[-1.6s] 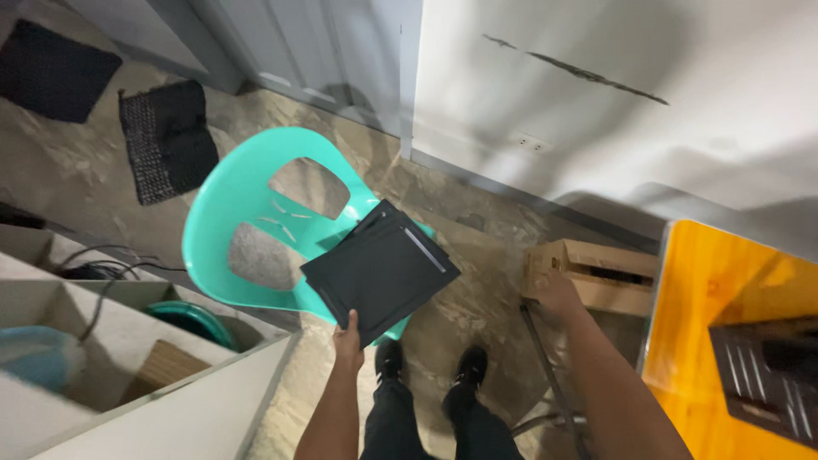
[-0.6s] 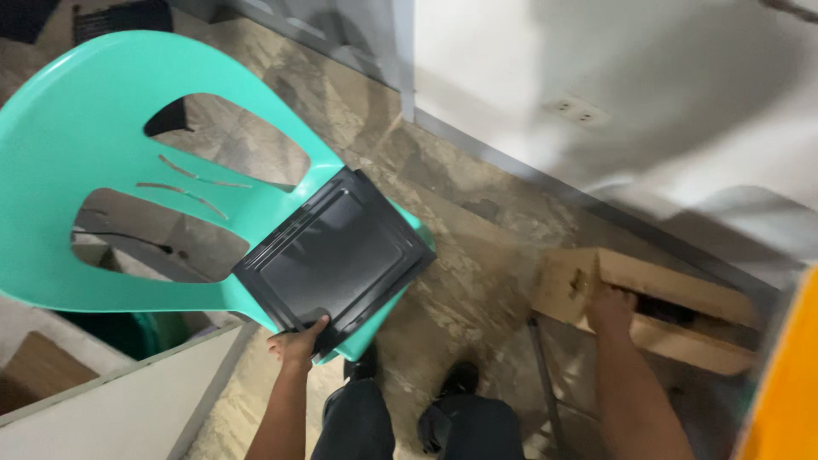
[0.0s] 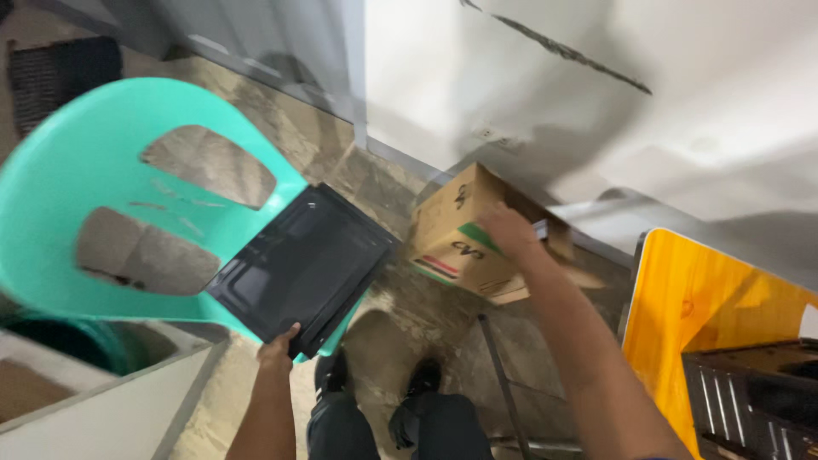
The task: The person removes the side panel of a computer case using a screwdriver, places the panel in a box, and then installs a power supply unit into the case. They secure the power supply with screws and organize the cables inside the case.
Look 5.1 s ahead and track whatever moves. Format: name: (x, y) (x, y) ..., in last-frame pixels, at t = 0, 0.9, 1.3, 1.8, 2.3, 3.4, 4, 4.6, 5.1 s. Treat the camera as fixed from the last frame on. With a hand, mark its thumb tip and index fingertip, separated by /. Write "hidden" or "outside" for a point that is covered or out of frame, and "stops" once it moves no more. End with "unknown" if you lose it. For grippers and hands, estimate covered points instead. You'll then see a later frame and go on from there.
black case side panels: (303, 270) outside (10, 102) (299, 221) (301, 221) (265, 250) (285, 214) (301, 242) (281, 264)
brown cardboard box: (492, 236) (296, 235) (272, 304) hidden hidden (269, 249) (292, 269) (241, 278) (247, 286)
left hand: (300, 310)/(280, 323) outside outside (180, 282)/(181, 250) (235, 363)/(227, 351) (370, 253)/(362, 242) (338, 299)/(333, 293) (303, 320)/(288, 304) (292, 341)/(285, 331)
right hand: (485, 227)/(479, 221) (324, 263)/(322, 252) (254, 389)/(250, 379) (363, 228)/(398, 188) (333, 183)/(320, 163) (335, 198)/(312, 181) (392, 144)/(346, 138) (404, 185)/(392, 171) (399, 216)/(365, 202)

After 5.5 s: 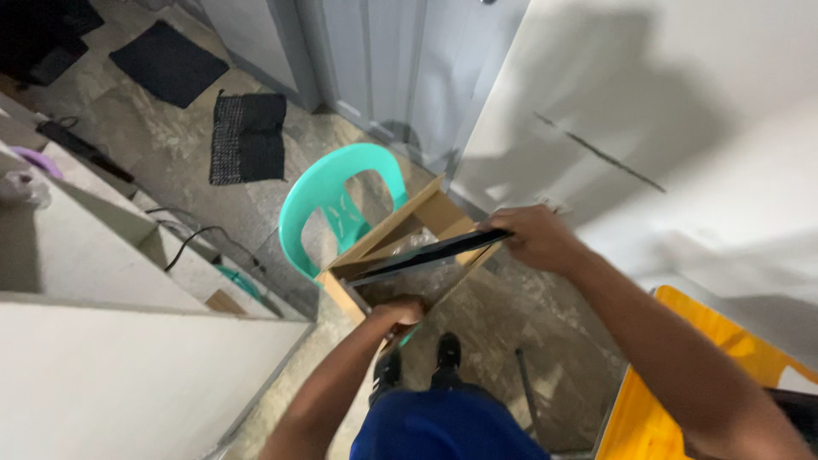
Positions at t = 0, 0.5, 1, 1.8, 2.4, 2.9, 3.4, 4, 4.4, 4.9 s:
black case side panels: (427, 257) (430, 249) (429, 243) (428, 245) (416, 270) (401, 269) (399, 276) (405, 255) (405, 255) hidden
left hand: (422, 310)/(428, 303) (512, 258)/(492, 227) (443, 280)/(439, 278) (412, 325)/(397, 330) (410, 329)/(398, 330) (367, 323)/(332, 300) (377, 320)/(340, 295) (395, 308)/(374, 286) (366, 280)/(347, 254) (402, 310)/(385, 279)
right hand: (502, 237)/(480, 227) (500, 230)/(474, 223) (457, 225)/(439, 225) (463, 225)/(442, 215) (432, 256)/(423, 257) (433, 255)/(409, 241) (410, 240)/(399, 236) (441, 245)/(447, 233) (460, 268)/(453, 239) (436, 247)/(452, 200)

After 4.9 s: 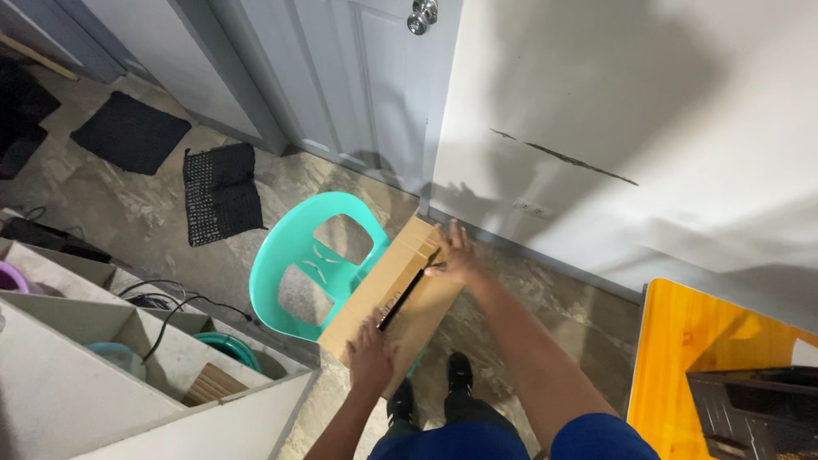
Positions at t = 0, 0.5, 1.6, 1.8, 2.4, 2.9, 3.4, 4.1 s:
brown cardboard box: (399, 299) (393, 306) (408, 316) (415, 320) (465, 287) (539, 264) (535, 279) (552, 309)
left hand: (401, 346)/(379, 317) (364, 338)/(314, 326) (348, 267)/(348, 286) (336, 268)/(360, 294) (395, 220)/(424, 243) (498, 234)/(489, 226) (493, 269)/(477, 262) (536, 306)/(517, 279)
right hand: (424, 275)/(431, 225) (418, 254)/(445, 242) (470, 307)/(472, 313) (479, 312)/(478, 315) (543, 294)/(527, 298) (624, 268)/(628, 276) (608, 266)/(621, 274) (587, 299)/(616, 303)

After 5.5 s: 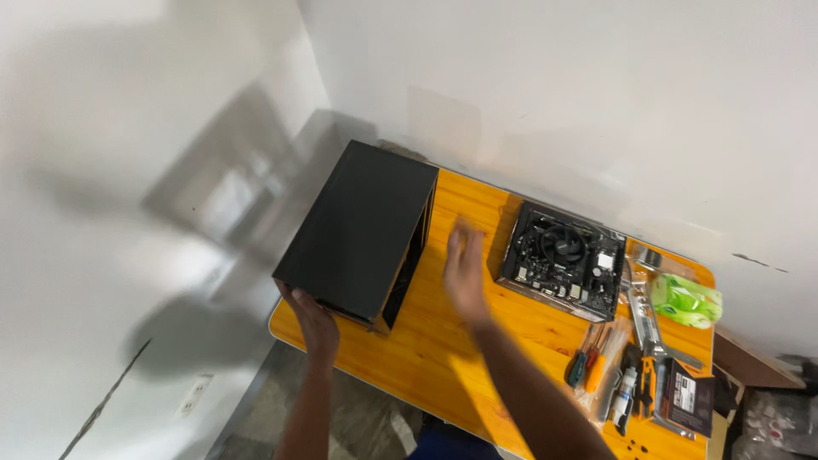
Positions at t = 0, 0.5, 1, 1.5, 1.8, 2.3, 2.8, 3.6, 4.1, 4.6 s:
black computer case: (360, 235) (344, 229) (388, 301) (403, 317) (410, 309) stops
coiled black power cord: hidden hidden hidden hidden hidden hidden (476, 340) (519, 352) (501, 338) (501, 338)
flat black power supply cables: hidden hidden (378, 307) (378, 307) (378, 307) (378, 307) (402, 349) (408, 344) (476, 389) (459, 355)
left hand: (300, 295)/(283, 275) (262, 255)/(270, 241) (330, 221)/(349, 252) (363, 247)/(380, 268) (362, 236)/(377, 257) (363, 279)/(363, 266) (402, 309)/(397, 281) (427, 370)/(416, 328) (505, 451)/(494, 405) (487, 449)/(500, 422)
right hand: (445, 241)/(453, 223) (419, 226)/(430, 204) (445, 281)/(474, 277) (453, 306)/(483, 308) (461, 303)/(488, 293) (430, 337)/(435, 318) (501, 356)/(508, 349) (536, 374)/(539, 367) (501, 362)/(502, 355) (469, 391)/(480, 359)

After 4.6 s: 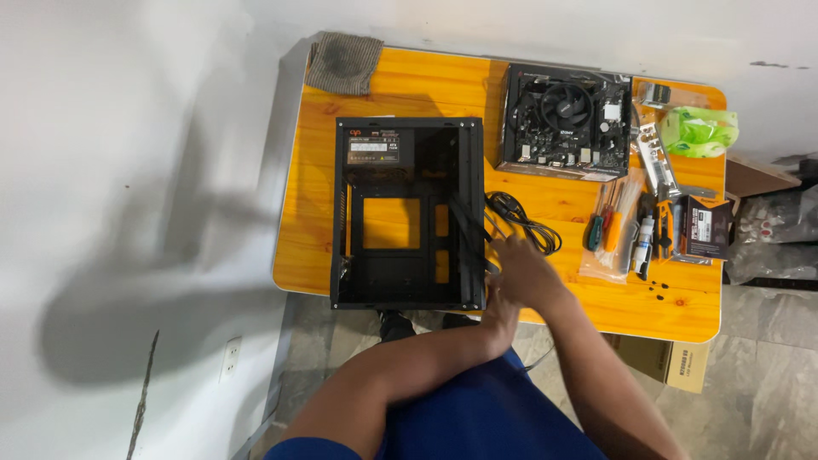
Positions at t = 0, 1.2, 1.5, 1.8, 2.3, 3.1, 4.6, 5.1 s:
black computer case: (409, 213) (417, 210) (418, 212) (420, 212) (429, 205) (400, 218) (376, 202) (373, 199)
flat black power supply cables: (476, 249) (412, 232) stops
small clear bag of screws: (344, 268) (352, 252) (358, 259) (360, 254) (375, 265) (399, 250) (533, 218) (544, 213)
left hand: (515, 319)/(522, 293) (390, 164)/(402, 137) (382, 167)/(398, 140) (383, 169)/(400, 144) (377, 169)/(403, 142) (351, 167)/(394, 147) (482, 183)/(483, 171) (533, 197)/(529, 200)
right hand: (490, 278)/(495, 245) (345, 254)/(347, 254) (350, 257)/(353, 255) (358, 260)/(357, 256) (375, 264)/(374, 262) (400, 246)/(402, 243) (527, 208)/(523, 206) (543, 197)/(537, 197)

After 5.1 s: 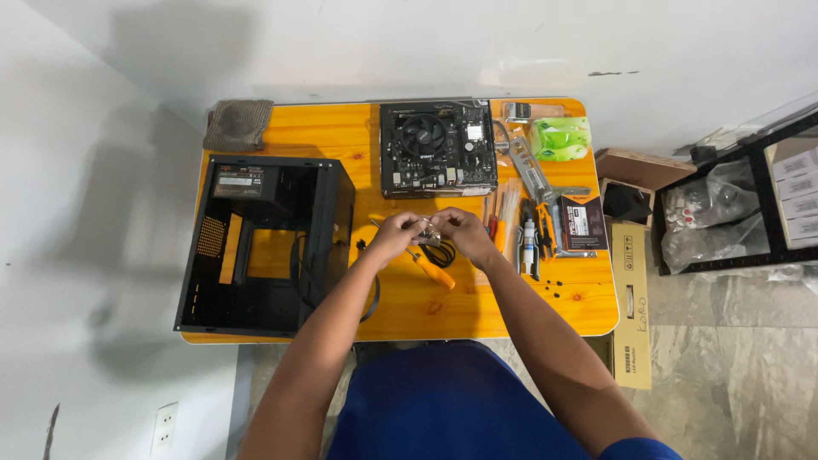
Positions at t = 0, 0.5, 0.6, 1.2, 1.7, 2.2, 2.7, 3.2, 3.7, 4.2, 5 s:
small clear bag of screws: (429, 234) (430, 218) (436, 214) (433, 216) (434, 227) (440, 230) (435, 228) (438, 227) (444, 223) (439, 227) (449, 204)
left hand: (427, 221)/(427, 224) (432, 206)/(428, 203) (434, 206)/(428, 200) (429, 210)/(434, 207) (431, 216)/(432, 214) (441, 222)/(434, 213) (437, 215)/(437, 214) (438, 214)/(437, 213) (441, 211)/(444, 213) (443, 220)/(441, 217) (443, 200)/(442, 195)
right hand: (435, 219)/(431, 220) (438, 205)/(434, 206) (438, 202)/(434, 204) (436, 214)/(439, 206) (444, 216)/(441, 217) (447, 219)/(441, 220) (438, 225)/(441, 220) (440, 222)/(449, 221) (446, 217)/(451, 212) (451, 216)/(450, 216) (448, 192)/(449, 205)

